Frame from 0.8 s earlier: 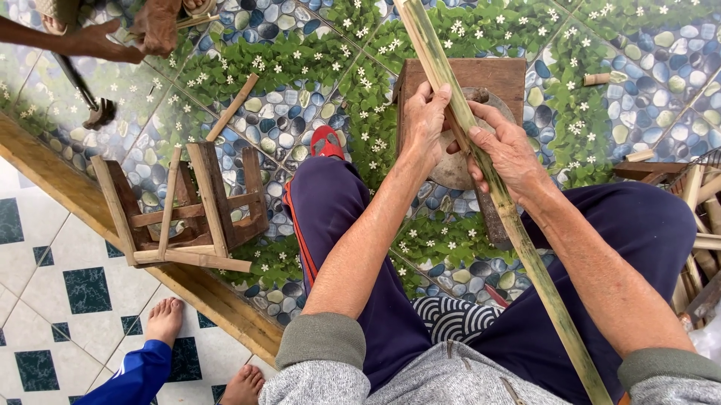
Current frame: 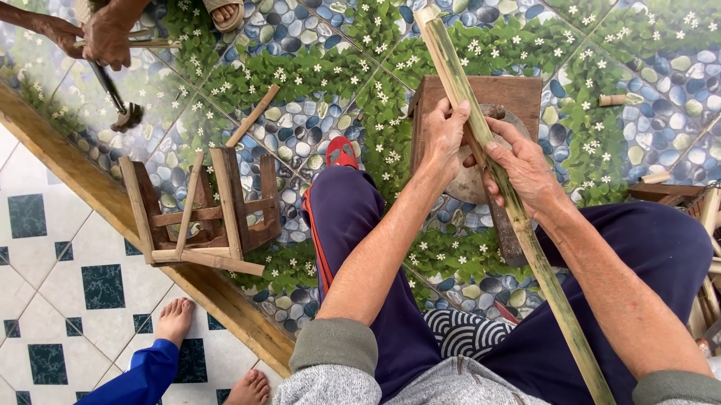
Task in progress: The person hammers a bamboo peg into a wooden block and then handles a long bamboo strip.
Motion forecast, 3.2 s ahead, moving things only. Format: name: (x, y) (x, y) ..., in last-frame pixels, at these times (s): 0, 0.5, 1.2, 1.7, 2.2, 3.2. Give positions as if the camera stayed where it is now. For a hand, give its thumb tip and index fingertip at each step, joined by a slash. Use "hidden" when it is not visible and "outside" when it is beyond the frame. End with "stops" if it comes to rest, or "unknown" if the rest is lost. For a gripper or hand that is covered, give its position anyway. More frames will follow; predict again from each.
long green bamboo strip: (518, 219) (521, 220) (535, 223) (527, 221) (528, 220) (517, 228)
left hand: (463, 104)/(461, 99) (467, 104)/(466, 98) (463, 88)/(470, 79) (465, 85)/(467, 69) (465, 89)/(466, 75) (460, 95)/(458, 82)
right hand: (488, 143)/(481, 122) (492, 140)/(486, 118) (513, 130)/(504, 99) (512, 132)/(499, 103) (511, 130)/(502, 100) (500, 138)/(490, 107)

